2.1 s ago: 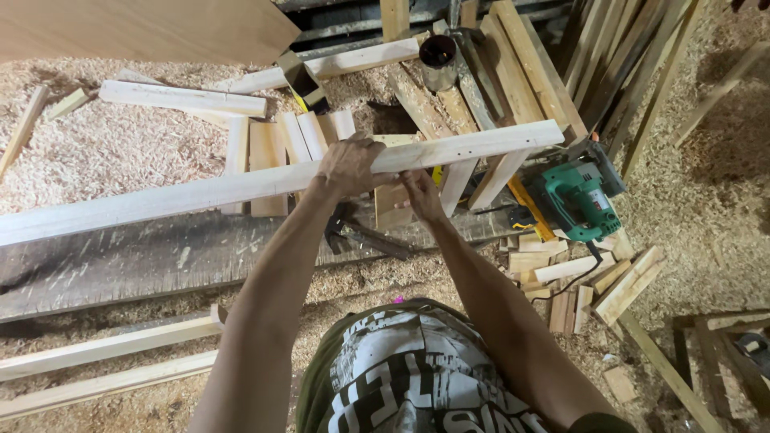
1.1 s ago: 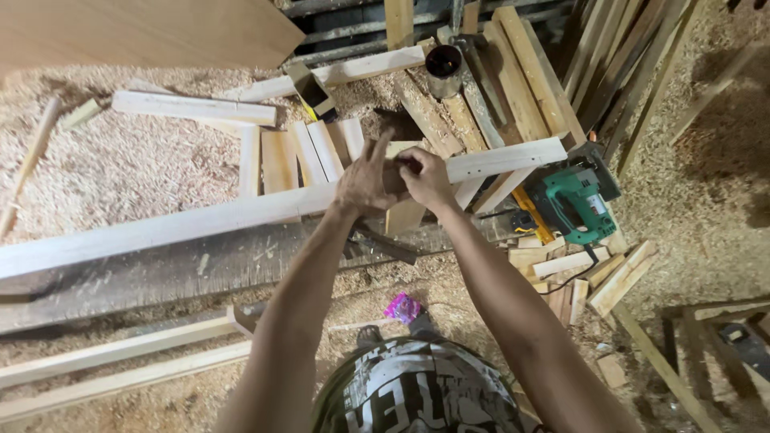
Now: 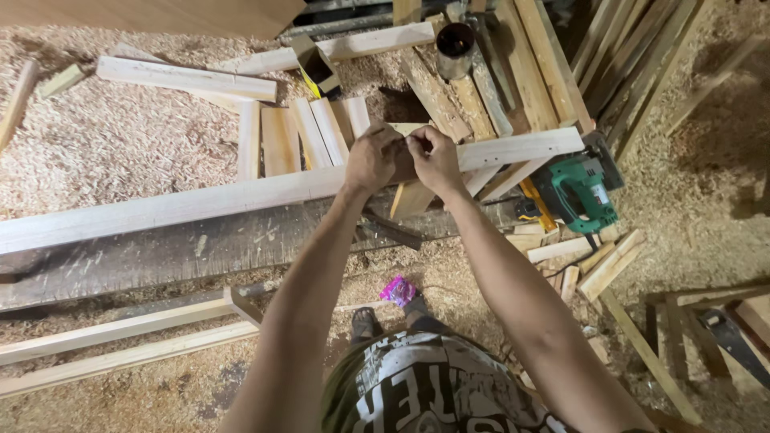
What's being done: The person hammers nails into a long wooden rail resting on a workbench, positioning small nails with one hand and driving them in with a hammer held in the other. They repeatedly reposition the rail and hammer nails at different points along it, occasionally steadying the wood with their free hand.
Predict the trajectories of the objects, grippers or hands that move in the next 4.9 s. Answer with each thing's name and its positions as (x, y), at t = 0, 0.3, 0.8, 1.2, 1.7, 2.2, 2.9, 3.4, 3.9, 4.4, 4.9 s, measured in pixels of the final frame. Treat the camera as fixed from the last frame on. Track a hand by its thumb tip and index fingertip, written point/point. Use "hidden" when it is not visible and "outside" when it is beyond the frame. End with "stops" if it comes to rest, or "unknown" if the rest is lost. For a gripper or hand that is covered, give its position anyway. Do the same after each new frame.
claw hammer: (385, 229) (385, 229) (381, 242) (492, 162) (460, 135) (493, 144) (513, 128) (473, 154) (480, 197) (383, 240) (394, 236)
long pale wooden rail: (295, 188) (299, 186) (302, 183) (302, 182) (299, 178) (304, 175) (306, 176) (305, 175) (304, 176) (319, 168) (323, 164)
left hand: (391, 150)/(400, 135) (404, 147)/(407, 142) (409, 158)/(414, 151) (414, 160)/(413, 153) (435, 163)/(433, 149) (427, 153)/(430, 155) (424, 157)/(431, 156) (431, 160)/(425, 133) (430, 166)/(414, 143) (430, 175)/(413, 144) (424, 171)/(409, 142)
right hand: (410, 138)/(411, 139) (398, 221)/(405, 223) (392, 260)/(393, 255) (464, 171)/(472, 176) (441, 157)/(454, 148) (475, 156)/(478, 156) (487, 148)/(488, 132) (465, 170)/(467, 169) (471, 207)/(464, 215) (376, 245)/(381, 229) (434, 165)/(432, 147)

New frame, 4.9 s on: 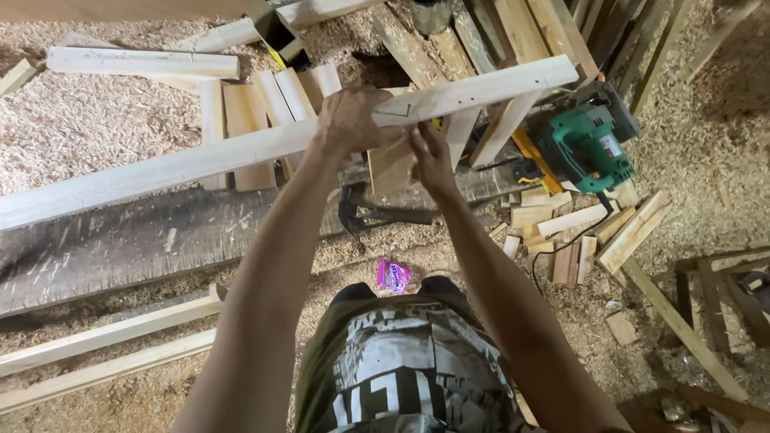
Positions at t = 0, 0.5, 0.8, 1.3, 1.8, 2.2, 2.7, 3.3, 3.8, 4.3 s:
claw hammer: (379, 213) (379, 213) (379, 213) (379, 213) (366, 209) (388, 207) (472, 109) (445, 79) (451, 83) (458, 86)
long pale wooden rail: (291, 138) (289, 132) (289, 129) (291, 132) (292, 131) (282, 136) (285, 157) (283, 162) (276, 163) (276, 163)
left hand: (404, 136)/(387, 106) (406, 133)/(388, 85) (403, 132)/(385, 90) (402, 136)/(387, 97) (402, 133)/(387, 89) (404, 135)/(387, 88) (411, 152)/(397, 111) (410, 143)/(401, 107) (413, 151)/(401, 109) (411, 154)/(401, 115)
right hand: (415, 129)/(413, 110) (404, 113)/(395, 111) (402, 113)/(393, 110) (406, 117)/(396, 113) (371, 195)/(384, 177) (389, 219)/(389, 215) (464, 129)/(479, 104) (432, 103)/(443, 51) (446, 110)/(462, 63) (459, 118)/(473, 85)

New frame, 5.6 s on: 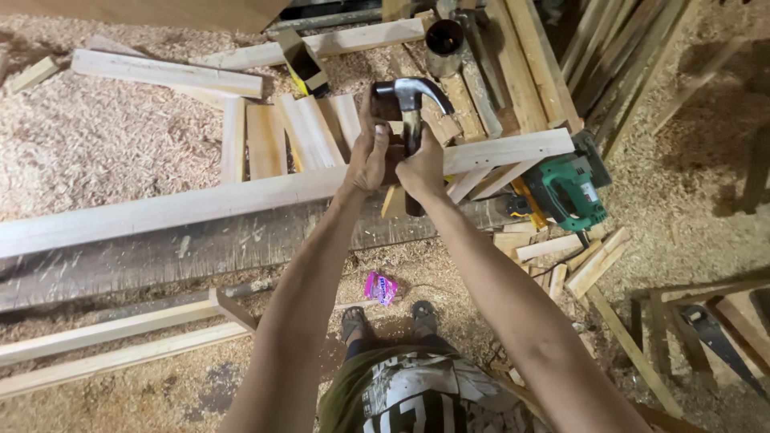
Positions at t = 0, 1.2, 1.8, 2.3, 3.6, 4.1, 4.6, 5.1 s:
claw hammer: (411, 123) (418, 122) (452, 115) (443, 138) (429, 151) (436, 151) (442, 153) (471, 120)
long pale wooden rail: (289, 190) (289, 190) (288, 188) (284, 186) (286, 170) (278, 171) (280, 168) (287, 173)
small metal nail: hidden hidden (414, 151) (402, 156) (399, 158) (398, 153) (398, 160) (398, 167)
left hand: (381, 125)/(370, 88) (389, 128)/(390, 105) (415, 172)/(408, 145) (402, 156)/(402, 146) (396, 153)/(401, 152) (393, 153)/(407, 147) (398, 166)/(386, 142) (403, 177)/(387, 149)
right hand: (400, 155)/(405, 136) (399, 146)/(415, 128) (421, 137)/(443, 128) (421, 151)/(436, 150) (426, 172)/(435, 144) (436, 168)/(447, 141) (438, 168)/(450, 142) (454, 156)/(451, 143)

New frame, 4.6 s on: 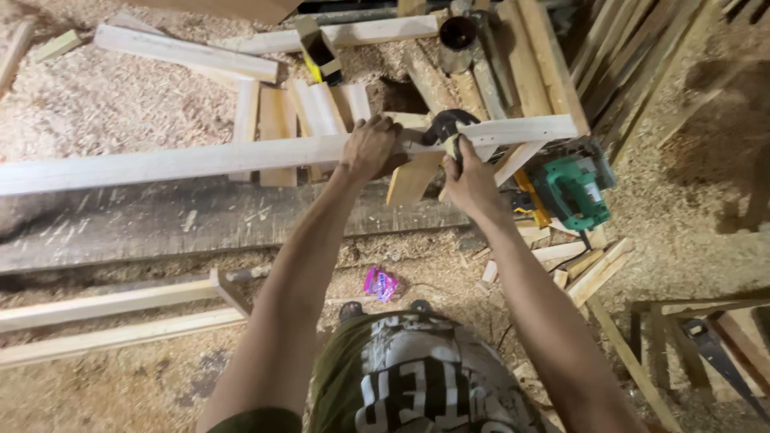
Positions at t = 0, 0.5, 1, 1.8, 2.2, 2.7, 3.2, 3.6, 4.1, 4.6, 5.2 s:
claw hammer: (451, 142) (483, 102) (491, 112) (552, 109) (518, 113) (434, 158) (379, 234) (363, 222) (353, 216) stops
long pale wooden rail: (291, 152) (297, 156) (289, 160) (297, 162) (287, 162) (299, 165) (289, 158) (302, 166) (291, 163) (309, 175) (287, 153)
short pale wooden slat: (355, 105) (355, 105) (355, 105) (355, 105) (355, 105) (355, 105) (355, 105) (355, 105) (355, 105) (359, 123) (364, 212)
left hand: (407, 156)/(396, 133) (411, 167)/(396, 139) (408, 173)/(398, 110) (406, 176)/(387, 102) (405, 175)/(386, 102) (402, 175)/(394, 104) (322, 142)/(313, 147) (308, 158)/(317, 128) (325, 145)/(321, 148) (320, 152)/(315, 152) (335, 128)/(330, 138)
right hand: (446, 157)/(460, 133) (464, 137)/(461, 127) (461, 147)/(458, 154) (477, 140)/(475, 143) (477, 137)/(485, 126) (431, 180)/(443, 171) (375, 239)/(374, 224) (356, 225)/(350, 206) (362, 184)/(361, 179) (351, 158)/(365, 151) (356, 249)/(369, 225)

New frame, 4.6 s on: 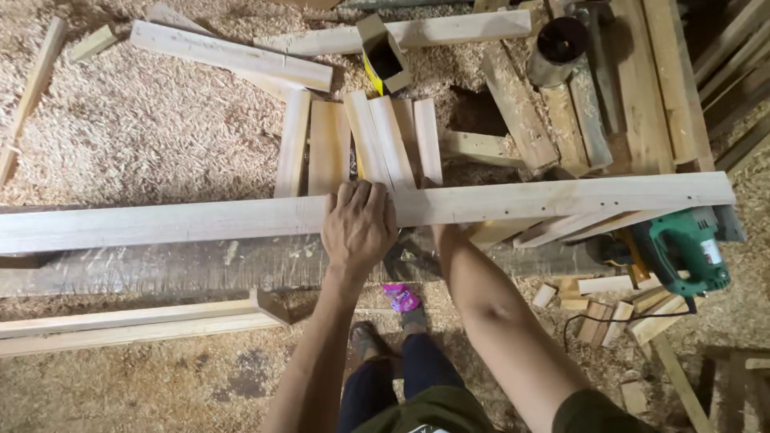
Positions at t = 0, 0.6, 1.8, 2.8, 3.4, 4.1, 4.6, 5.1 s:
long pale wooden rail: (367, 210) (341, 188) (335, 182) (340, 181) (347, 181) (345, 184) (339, 194) (323, 195)
short pale wooden slat: (427, 144) (432, 261) (427, 228) (424, 232) (422, 236) (426, 238) stops
left hand: (387, 196)/(380, 193) (406, 165)/(396, 168) (425, 202)/(397, 165) (416, 196)/(413, 147) (417, 199)/(413, 153) (419, 201)/(411, 152) (425, 212)/(407, 168) (409, 139)/(405, 104)
right hand: (410, 176)/(425, 167) (411, 288)/(426, 257) (423, 183)/(428, 168) (425, 187)/(426, 173) (425, 192)/(429, 175) (417, 195)/(431, 167) (423, 161)/(427, 163) (429, 166)/(425, 156)

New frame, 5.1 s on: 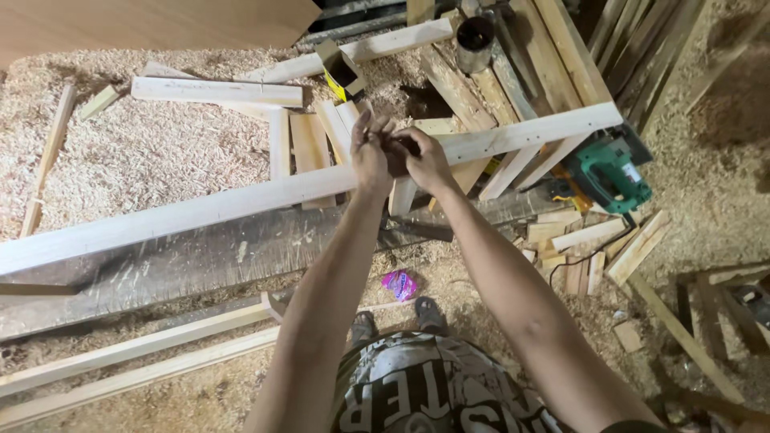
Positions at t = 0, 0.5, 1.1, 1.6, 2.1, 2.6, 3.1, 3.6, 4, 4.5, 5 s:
claw hammer: (411, 229) (411, 229) (411, 229) (397, 231) (431, 230) (468, 161) (447, 155) (430, 169) (457, 145) (441, 164) (495, 185)
long pale wooden rail: (313, 185) (313, 185) (325, 184) (334, 187) (324, 185) (328, 181) (324, 180) (324, 178) (322, 179) (314, 185) (352, 176)
small metal nail: hidden (400, 135) (398, 154) (398, 157) (410, 162) (415, 162) (413, 160) (413, 161) (414, 161) hidden hidden
left hand: (372, 127)/(364, 102) (397, 134)/(392, 128) (385, 158)/(393, 145) (397, 163)/(396, 157) (410, 164)/(413, 158) (413, 164)/(416, 159) (408, 162)/(414, 159) (389, 159)/(388, 115) (386, 161)/(381, 106) (384, 155)/(373, 102) (417, 174)/(411, 138)
right hand: (392, 145)/(388, 138) (406, 136)/(400, 125) (434, 155)/(431, 155) (410, 245)/(405, 221) (422, 246)/(422, 256) (466, 182)/(478, 150) (449, 175)/(453, 161) (434, 171)/(439, 152) (448, 170)/(452, 154) (444, 183)/(449, 181) (492, 194)/(493, 195)

